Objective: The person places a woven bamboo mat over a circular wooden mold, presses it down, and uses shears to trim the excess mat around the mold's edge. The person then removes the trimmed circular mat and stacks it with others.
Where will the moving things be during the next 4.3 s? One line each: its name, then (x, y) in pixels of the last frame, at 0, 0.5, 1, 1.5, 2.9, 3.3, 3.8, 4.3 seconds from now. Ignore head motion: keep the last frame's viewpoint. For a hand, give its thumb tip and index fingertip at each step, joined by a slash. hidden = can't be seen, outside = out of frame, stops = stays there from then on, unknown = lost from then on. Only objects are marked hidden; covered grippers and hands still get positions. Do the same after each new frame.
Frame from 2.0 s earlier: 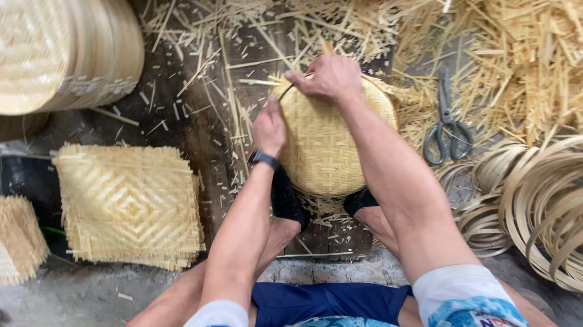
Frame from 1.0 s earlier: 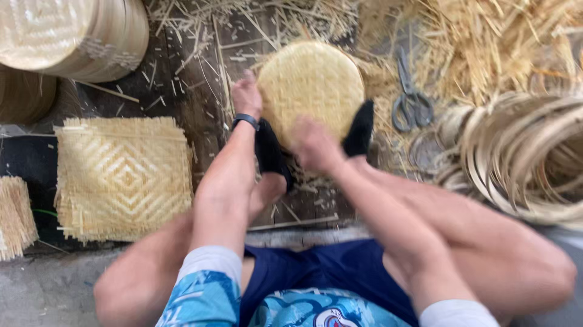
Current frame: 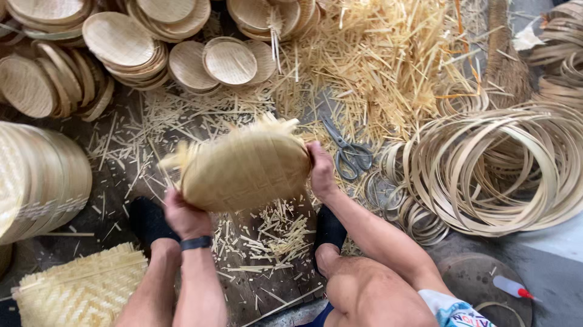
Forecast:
round woven bamboo tray with rim: (244, 169) (268, 196) (266, 205) (271, 205) (253, 203) stops
round wooden mold: hidden (272, 196) (272, 205) (274, 209) (260, 204) stops
large metal shears: (346, 150) (346, 150) (346, 150) (352, 156) (324, 189) (318, 180) (330, 180) (327, 173)
left hand: (168, 190)/(180, 183) (225, 194)/(211, 194) (256, 208)/(239, 193) (254, 205)/(254, 184) (294, 190)/(246, 187) (294, 194)/(248, 187) (297, 208)/(258, 184) (293, 225)/(271, 187)
right hand: (318, 145)/(300, 153) (314, 179)/(324, 163) (271, 225)/(283, 224) (348, 173)/(357, 166) (330, 204)/(341, 194) (329, 186)/(338, 184) (330, 180)/(340, 179) (333, 182)/(344, 177)

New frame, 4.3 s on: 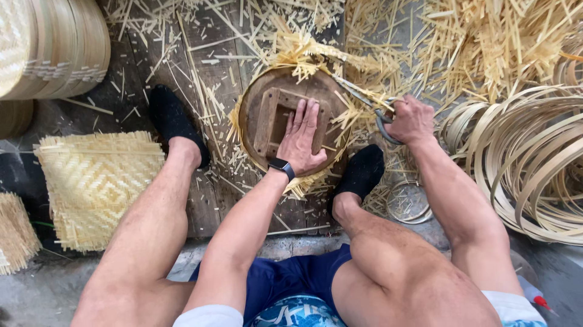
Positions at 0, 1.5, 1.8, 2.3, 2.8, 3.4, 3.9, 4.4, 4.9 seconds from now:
large metal shears: (373, 104) (348, 94) (365, 100) (363, 98) (357, 94) (345, 88) (350, 89) (355, 94) (357, 94)
left hand: (322, 152)/(312, 104) (331, 132)/(295, 110) (326, 144)/(298, 109) (317, 159)/(304, 117) (305, 169)/(309, 126) (330, 133)/(296, 97) (319, 157)/(313, 109) (303, 168)/(321, 124) (336, 140)/(302, 107)
right hand: (380, 117)/(394, 114) (358, 107)/(376, 96) (372, 114)/(390, 110) (369, 111)/(382, 100) (361, 109)/(379, 101) (358, 106)/(371, 90) (355, 99)/(373, 93) (364, 99)/(378, 99) (369, 103)/(383, 100)

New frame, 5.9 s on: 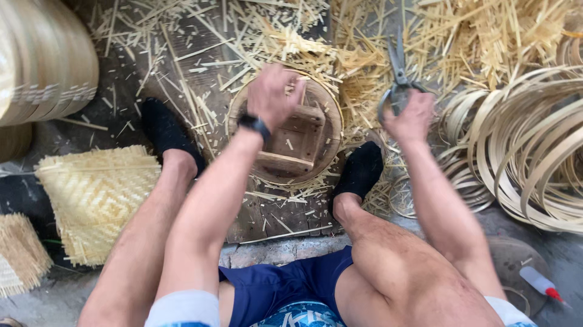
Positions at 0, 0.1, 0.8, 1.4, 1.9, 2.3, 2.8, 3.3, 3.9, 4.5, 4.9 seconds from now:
round woven bamboo tray with rim: (284, 128) (284, 126) (285, 127) (287, 126) (297, 114) (288, 107) (298, 105) (271, 77) (216, 100) (270, 111) (259, 86)
round wooden mold: (285, 130) (285, 130) (285, 130) (285, 130) (285, 130) (285, 130) (285, 130) (293, 93) (330, 130) (276, 116) (276, 116)
left hand: (304, 79)/(294, 83) (313, 70)/(304, 68) (274, 62)/(262, 76) (235, 97)/(230, 111) (244, 136)/(248, 143) (269, 162)/(274, 166) (242, 139)/(245, 138) (255, 142)/(242, 111) (121, 101)/(154, 95) (219, 97)/(204, 91) (300, 150)/(301, 131)
right hand: (387, 105)/(404, 95) (354, 122)/(358, 121) (338, 133)/(345, 131) (340, 138)/(345, 133) (350, 119)/(357, 110) (341, 128)/(347, 130) (308, 146)/(313, 129) (287, 131)/(281, 119) (369, 127)/(350, 122) (351, 147)/(351, 149) (351, 141)/(353, 148)

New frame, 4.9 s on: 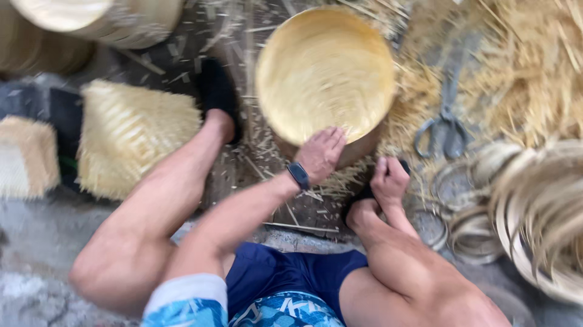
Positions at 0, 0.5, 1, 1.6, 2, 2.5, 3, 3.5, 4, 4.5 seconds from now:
round woven bamboo tray with rim: (324, 78) outside outside outside stops
woven bamboo mat: (137, 138) (137, 138) (137, 138) (137, 138) (98, 135) (129, 120) (337, 115) (330, 118) (353, 128) (333, 115)
left hand: (337, 148)/(345, 132) (94, 13)/(97, 8) (91, 14)/(98, 13) (189, 152)/(155, 132) (138, 168)/(137, 170) (160, 184)/(152, 168) (285, 125)/(272, 112) (272, 120)/(261, 116) (333, 178)/(330, 174) (280, 121)/(274, 113)
right hand: (382, 158)/(381, 165) (376, 152)/(375, 156) (377, 150)/(377, 152) (376, 148)/(377, 152) (379, 149)/(379, 153) (383, 142)/(381, 146) (383, 140)/(388, 135) (337, 153)/(347, 125) (325, 160)/(331, 133) (357, 156)/(370, 129)

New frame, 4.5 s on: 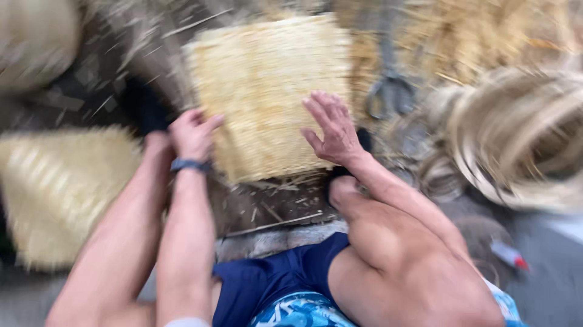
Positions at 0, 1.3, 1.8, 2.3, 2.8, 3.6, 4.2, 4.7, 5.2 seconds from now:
woven bamboo mat: (271, 96) (262, 114) (262, 114) (262, 114) (262, 114) (262, 114) (262, 114) (265, 98) (254, 86)
thin bamboo hoop: hidden (467, 173) (284, 96) (254, 77) (260, 108) (266, 107) (263, 104) (268, 100) (258, 90)
left hand: (220, 118)/(212, 112) (402, 180)/(431, 152) (113, 99)/(143, 117) (154, 92)/(159, 90) (200, 125)/(195, 124) (206, 119)/(203, 121) (206, 118)/(201, 121) unknown
right hand: (305, 130)/(308, 99) (562, 207)/(557, 174) (448, 46)/(427, 15) (343, 66)/(341, 45) (322, 96)/(320, 78) (327, 90)/(329, 84) (325, 92)/(329, 84) (261, 160)/(239, 121) (257, 67)/(259, 37)

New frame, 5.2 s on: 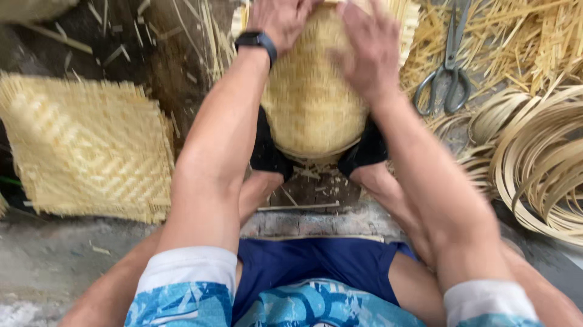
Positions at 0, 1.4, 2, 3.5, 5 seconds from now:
woven bamboo mat: (319, 77) (309, 87) (311, 86) (312, 64) (323, 81)
thin bamboo hoop: (317, 79) (308, 88) (309, 88) (311, 67) (321, 83)
right hand: (323, 52)/(336, 15) (353, 58)/(358, 51) (301, 125)/(309, 110) outside (541, 53)/(517, 44)

